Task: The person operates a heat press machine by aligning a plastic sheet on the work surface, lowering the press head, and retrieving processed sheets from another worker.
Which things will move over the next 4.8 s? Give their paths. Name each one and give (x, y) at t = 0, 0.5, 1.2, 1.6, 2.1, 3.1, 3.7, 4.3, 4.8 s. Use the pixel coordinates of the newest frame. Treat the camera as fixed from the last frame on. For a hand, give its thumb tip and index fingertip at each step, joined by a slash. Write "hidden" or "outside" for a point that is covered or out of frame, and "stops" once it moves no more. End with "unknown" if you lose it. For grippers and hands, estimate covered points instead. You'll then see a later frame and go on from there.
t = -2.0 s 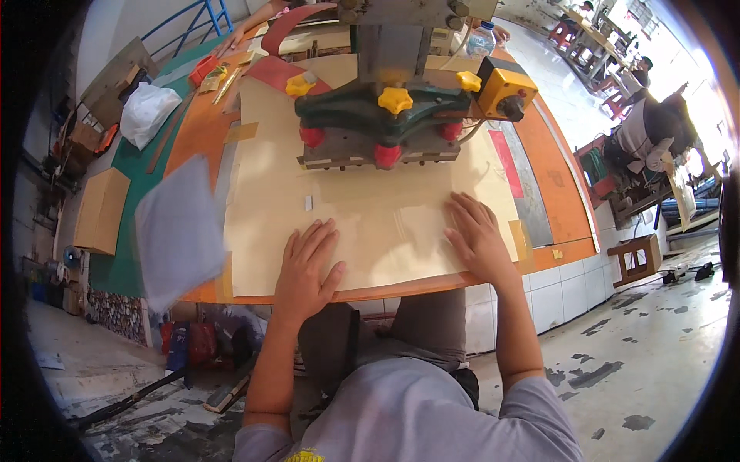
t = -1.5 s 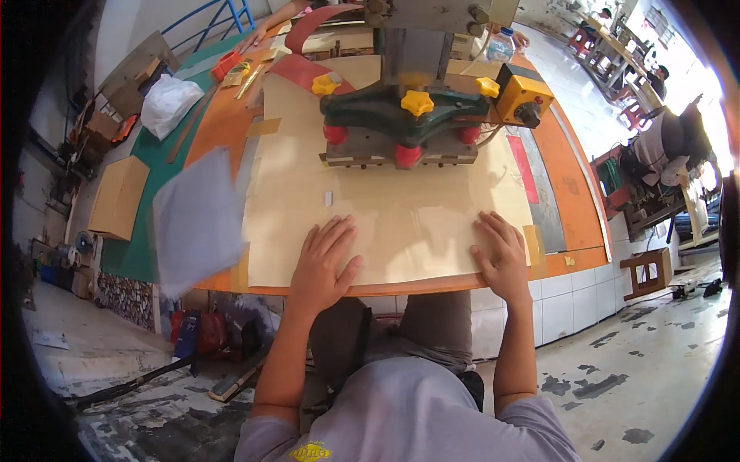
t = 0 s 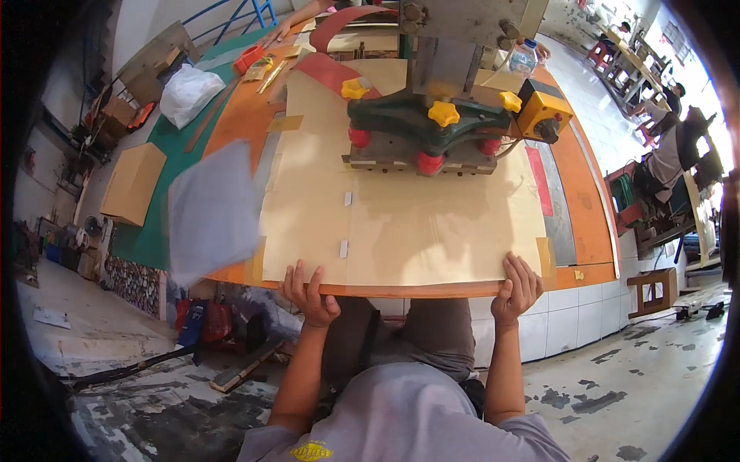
clear plastic sheet: (429, 228) (429, 228) (426, 228) (428, 229) (429, 312) (428, 249) (429, 248) (429, 247) (415, 258)
left hand: (329, 293)/(316, 265) (329, 293)/(318, 266) (330, 293)/(317, 266) (329, 292)/(317, 265) (318, 289)/(309, 262) (364, 219)/(363, 208) (356, 220)/(353, 195) (353, 220)/(347, 193) (361, 214)/(355, 196)
right hand: (512, 275)/(507, 256) (465, 294)/(479, 267) (462, 284)/(454, 265) (474, 282)/(461, 262) (486, 337)/(473, 323) (504, 231)/(504, 220) (509, 227)/(511, 211) (511, 230)/(517, 204) (432, 325)/(425, 301)

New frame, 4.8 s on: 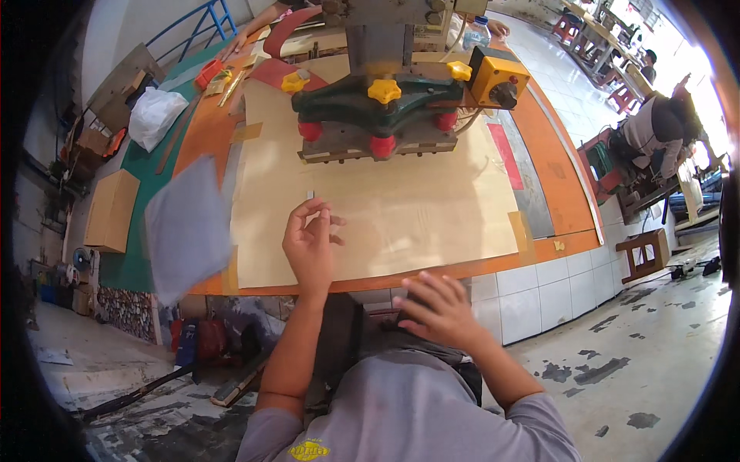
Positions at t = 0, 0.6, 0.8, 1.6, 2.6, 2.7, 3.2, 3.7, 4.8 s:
clear plastic sheet: (387, 248) (529, 313) (541, 319) hidden hidden hidden hidden hidden hidden
clear plastic sheet: hidden hidden hidden hidden (195, 191) (232, 194) (401, 304) (404, 252) (393, 252)
left hand: (324, 211)/(317, 193) (236, 246)/(222, 228) (228, 260)/(219, 244) (210, 256)/(208, 248) (180, 245)/(177, 251) (256, 271)/(249, 275) (390, 315)/(378, 276) (400, 288)/(380, 248) (325, 259)/(322, 229)
right hand: (412, 313)/(401, 290) (586, 308)/(582, 299) (573, 311)/(571, 306) (461, 321)/(463, 317) (357, 341)/(345, 329) (358, 322)/(341, 295) (467, 286)/(467, 268) (486, 248)/(490, 233) (458, 235)/(460, 207)

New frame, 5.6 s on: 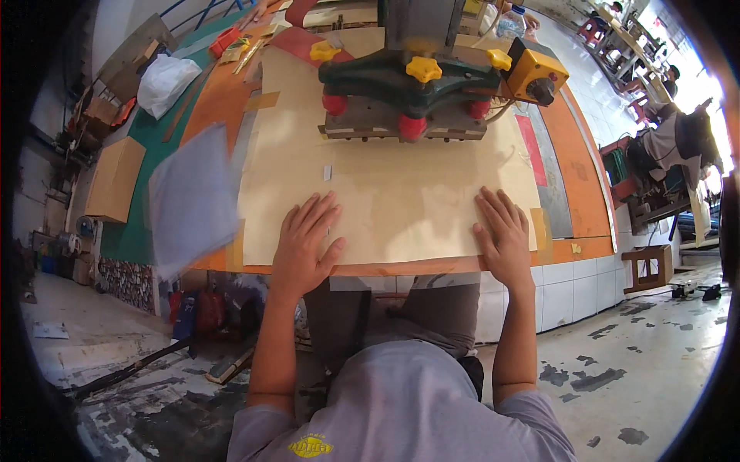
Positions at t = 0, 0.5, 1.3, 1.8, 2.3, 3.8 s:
left hand: (342, 237)/(337, 206) (340, 237)/(336, 206) (308, 268)/(300, 238) (307, 269)/(300, 239) (294, 254)/(291, 234) (358, 188)/(358, 157)
right hand: (476, 223)/(481, 196) (477, 223)/(482, 196) (499, 250)/(493, 231) (499, 251)/(494, 231) (508, 239)/(502, 227) (441, 184)/(439, 152)

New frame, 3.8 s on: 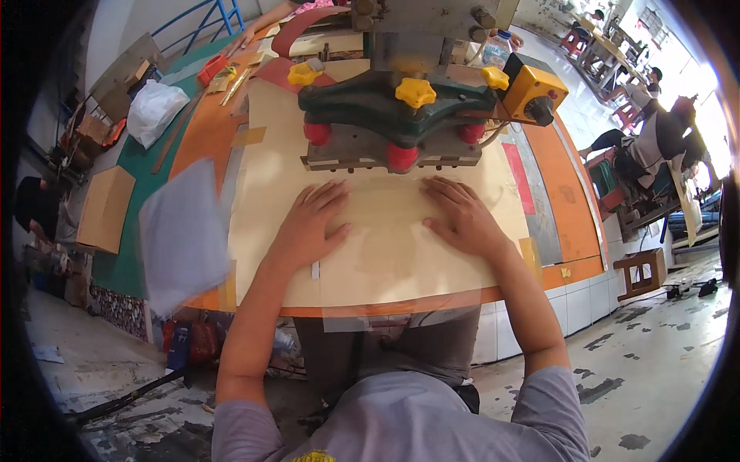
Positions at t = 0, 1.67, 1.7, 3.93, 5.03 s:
clear plastic sheet: (395, 260) (395, 239) (396, 239) (395, 244) (401, 235)
left hand: (346, 225)/(346, 194) (352, 229)/(348, 203) (352, 228)/(348, 203) (269, 302)/(251, 273) (273, 302)/(259, 274)

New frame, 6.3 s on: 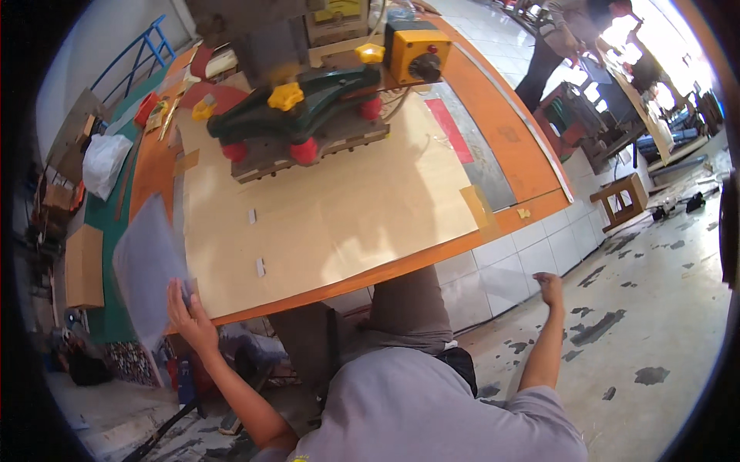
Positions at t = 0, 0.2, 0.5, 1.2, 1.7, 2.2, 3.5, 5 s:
clear plastic sheet: (504, 286) (485, 294) hidden hidden hidden hidden hidden hidden
stack of translucent plastic sheets: hidden hidden (615, 113) (615, 113) (598, 142) (621, 175) (111, 266) (152, 273)
right hand: (537, 278)/(535, 274) (509, 293)/(506, 289) (460, 330)/(459, 326) (614, 191)/(599, 192) (603, 171)/(601, 170) (632, 244)/(629, 230) (149, 245)/(147, 247) (386, 288)/(375, 274)

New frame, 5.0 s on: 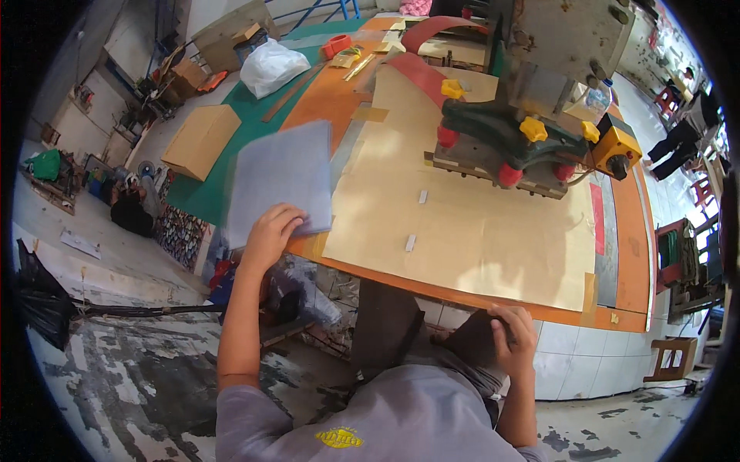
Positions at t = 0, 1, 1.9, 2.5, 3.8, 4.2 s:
clear plastic sheet: hidden (412, 319) (481, 274) (476, 275) (475, 269) (476, 268)
left hand: (303, 225)/(301, 215) (443, 353)/(450, 331) (465, 312)/(460, 268) (463, 306)/(458, 259) (417, 271)/(421, 244) (393, 275)/(392, 245)
right hand: (493, 320)/(495, 304) (471, 297)/(462, 284) (544, 295)/(552, 278) (542, 296)/(549, 275) (530, 295)/(541, 270) (542, 304)/(545, 287)

